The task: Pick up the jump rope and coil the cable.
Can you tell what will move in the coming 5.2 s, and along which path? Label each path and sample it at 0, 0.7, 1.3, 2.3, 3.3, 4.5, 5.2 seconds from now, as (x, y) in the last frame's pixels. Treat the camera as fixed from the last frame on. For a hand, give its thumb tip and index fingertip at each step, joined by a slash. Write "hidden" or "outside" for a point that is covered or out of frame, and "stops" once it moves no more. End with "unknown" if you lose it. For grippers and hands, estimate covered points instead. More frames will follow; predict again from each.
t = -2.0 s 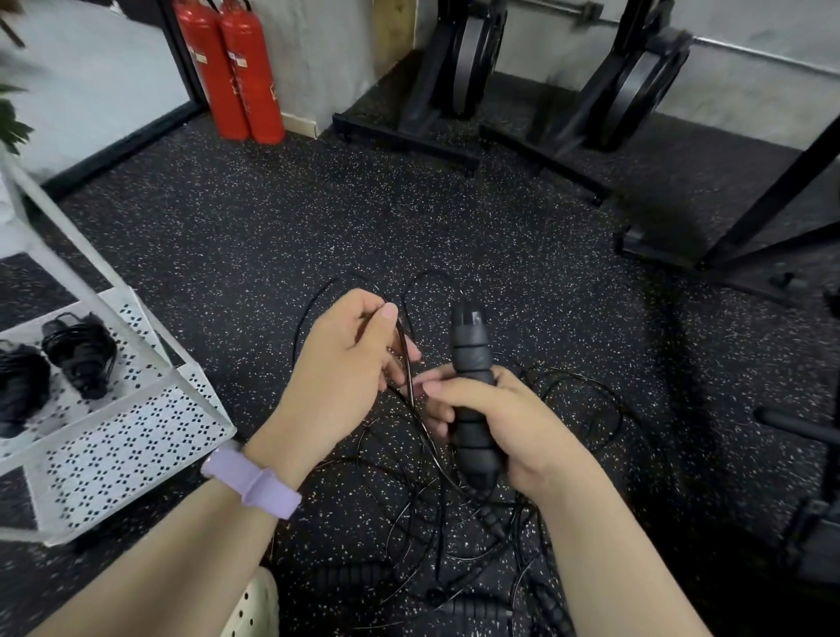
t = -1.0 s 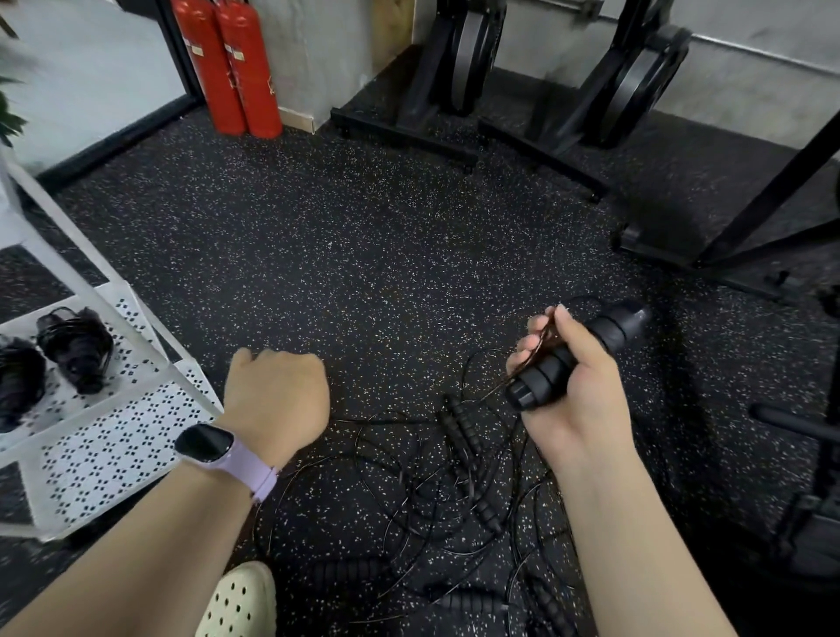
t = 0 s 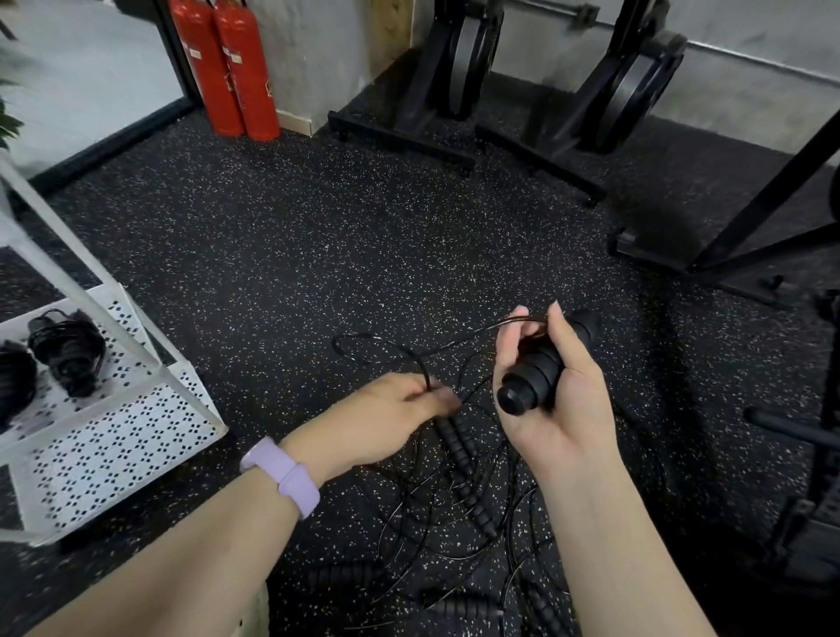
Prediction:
black jump rope with foam handles: (541, 365) (446, 395) (523, 373) (567, 358) (503, 383) (475, 389) (441, 408)
left hand: (459, 388)/(459, 404) (395, 331)/(418, 321) (454, 380)/(466, 427) (450, 402)/(422, 466) (433, 380)/(443, 404) (397, 335)/(423, 339) (360, 323)/(393, 327)
right hand: (545, 299)/(525, 306) (392, 400)/(397, 401) (480, 350)/(465, 338) (532, 317)/(520, 310) (458, 352)/(447, 353) (421, 399)/(422, 402) (385, 426)/(384, 424)

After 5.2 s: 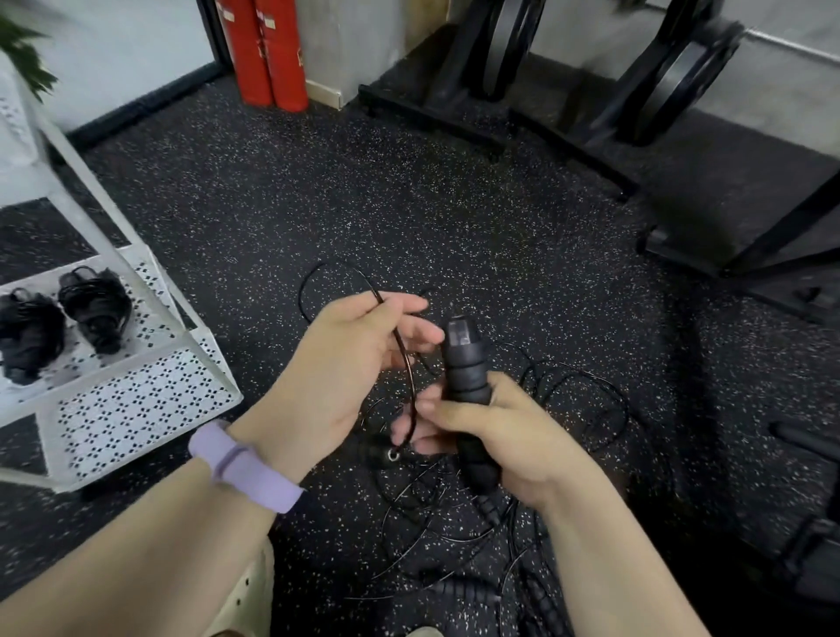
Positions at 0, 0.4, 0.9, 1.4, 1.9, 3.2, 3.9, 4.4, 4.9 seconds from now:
black jump rope with foam handles: (469, 394) (509, 393) (465, 384) (467, 380) (462, 378) (473, 422) (457, 412) (434, 370) (493, 332)
left hand: (392, 302)/(425, 308) (503, 429)/(489, 432) (458, 323)/(476, 330) (469, 320)/(500, 313) (464, 320)/(494, 316) (388, 253)/(458, 310) (513, 352)/(471, 357) (465, 306)/(430, 330) (459, 328)/(465, 371)
right hand: (411, 408)/(410, 405) (512, 320)/(506, 314) (437, 379)/(431, 363) (447, 350)/(428, 337) (435, 354)/(425, 332) (436, 417)/(395, 395) (432, 426)/(400, 406) (412, 433)/(375, 415) (460, 380)/(449, 368)

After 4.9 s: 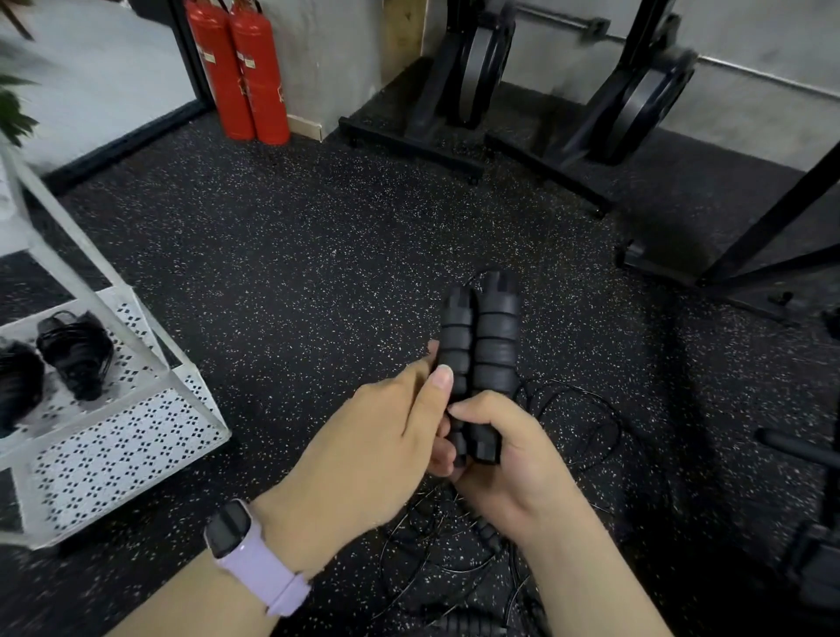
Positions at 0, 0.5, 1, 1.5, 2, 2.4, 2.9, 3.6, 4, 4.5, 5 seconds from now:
black jump rope with foam handles: (478, 365) (527, 349) (420, 454) (450, 404) (433, 379) (402, 386) (415, 391) (472, 380) (418, 506) (422, 447) (419, 400)
left hand: (444, 363)/(453, 405) (409, 384)/(388, 447) (415, 406)/(383, 409) (405, 379)/(381, 430) (482, 382)/(441, 411) (426, 357)/(423, 387) (445, 356)/(438, 392) (413, 374)/(368, 402) (433, 432)/(390, 444) unknown
right hand: (448, 415)/(437, 402) (474, 377)/(472, 351) (439, 509)/(446, 505) (426, 499)/(408, 461) (420, 447)/(413, 415) (381, 461)/(412, 377) (411, 442)/(391, 371) (465, 416)/(466, 345) (448, 541)/(401, 478) (462, 509)/(408, 399) (446, 450)/(408, 338)

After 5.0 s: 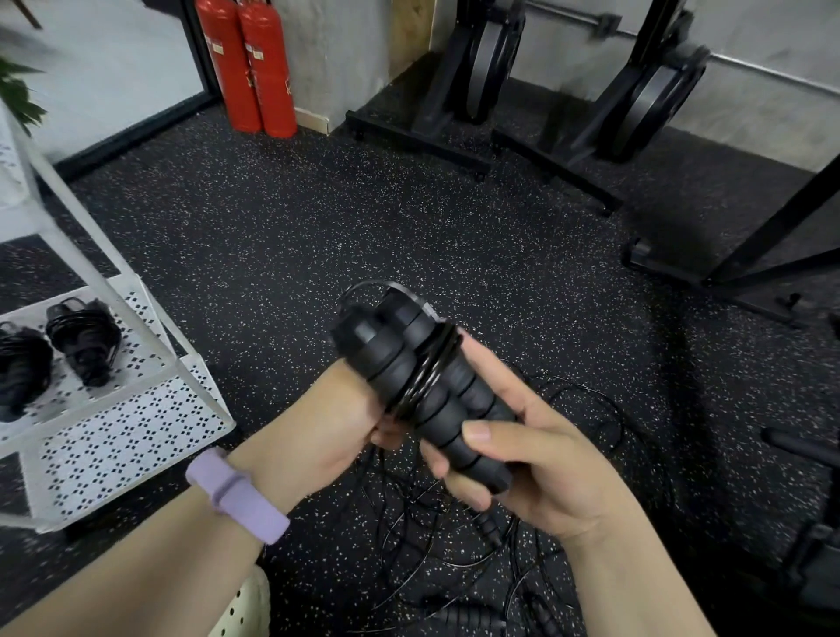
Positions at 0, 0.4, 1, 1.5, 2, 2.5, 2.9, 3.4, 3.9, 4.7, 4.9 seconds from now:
black jump rope with foam handles: (428, 387) (569, 312) (528, 376) (342, 528) (422, 376) (444, 348) (430, 354) (405, 360) (430, 367) (609, 330) (554, 357)
left hand: (428, 396)/(421, 380) (399, 349)/(367, 400) (371, 327)/(326, 372) (363, 315)/(314, 355) (363, 359)/(344, 384) (396, 340)/(378, 393) (417, 366)/(413, 398) (434, 330)/(432, 393) (439, 344)/(432, 378) (395, 355)/(351, 397) (410, 360)/(354, 402)
right hand: (456, 436)/(418, 326) (578, 358)/(573, 273) (518, 408)/(533, 324) (396, 562)/(323, 455) (441, 420)/(408, 372) (435, 389)/(482, 313) (418, 403)/(433, 359) (415, 407)/(398, 370) (446, 408)/(411, 334) (601, 336)/(602, 322) (535, 371)/(554, 329)

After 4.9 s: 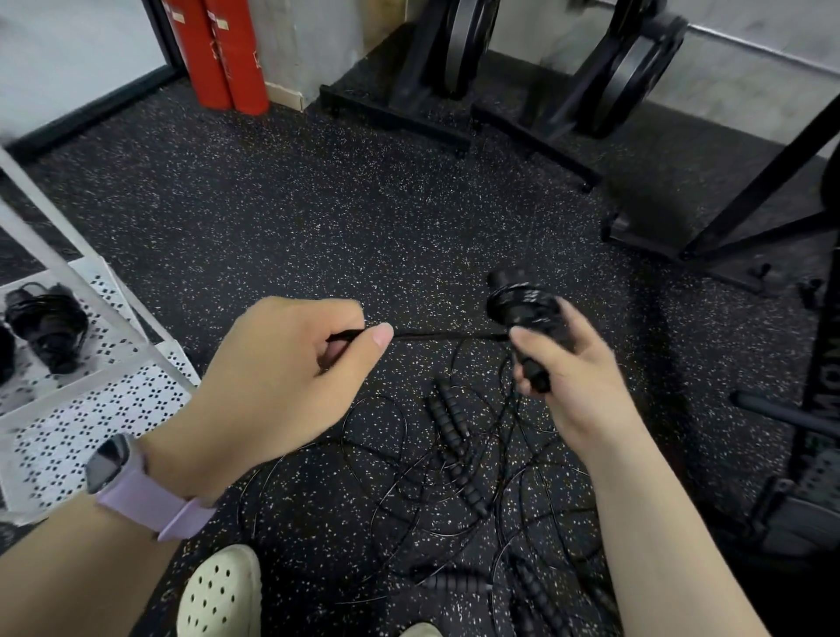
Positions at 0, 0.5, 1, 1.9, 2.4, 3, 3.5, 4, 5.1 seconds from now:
black jump rope with foam handles: (528, 322) (357, 461) (424, 338) (394, 334) (394, 327) (460, 312) (414, 332) (383, 300) (419, 344)
left hand: (381, 327)/(326, 371) (333, 302)/(297, 341) (360, 324)/(343, 364) (413, 298)/(391, 380) (410, 296)/(384, 362) (371, 305)/(372, 370) (422, 336)/(372, 392) (365, 268)/(362, 347) (422, 310)/(427, 374)
right hand: (511, 338)/(530, 296) (382, 519)/(381, 466) (424, 409)/(410, 374) (406, 393)/(414, 299) (426, 342)/(405, 324) (448, 334)/(444, 313) (390, 380)/(439, 280) (390, 376)/(436, 285) (391, 354)/(361, 346)

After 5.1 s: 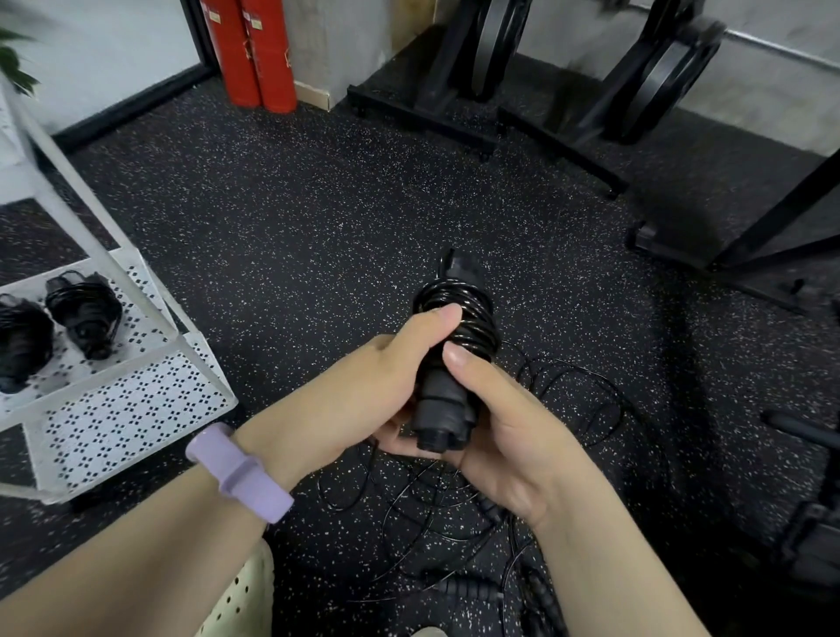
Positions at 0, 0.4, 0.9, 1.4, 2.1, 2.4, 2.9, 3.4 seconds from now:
black jump rope with foam handles: (454, 348) (459, 353) (453, 348) (458, 336) (472, 329) (470, 346) (499, 337) (484, 346)
left hand: (461, 314)/(457, 379) (446, 353)/(404, 419) (438, 351)/(428, 393) (460, 328)/(404, 384) (456, 342)/(429, 393) (467, 349)/(435, 414) (464, 364)/(474, 392) (519, 444)/(494, 396)
right hand: (431, 357)/(395, 348) (428, 393)/(428, 358) (411, 382)/(450, 342) (417, 371)/(460, 327) (500, 346)/(438, 331) (472, 365)/(418, 378) (465, 332)/(449, 348) (484, 330)/(449, 355)

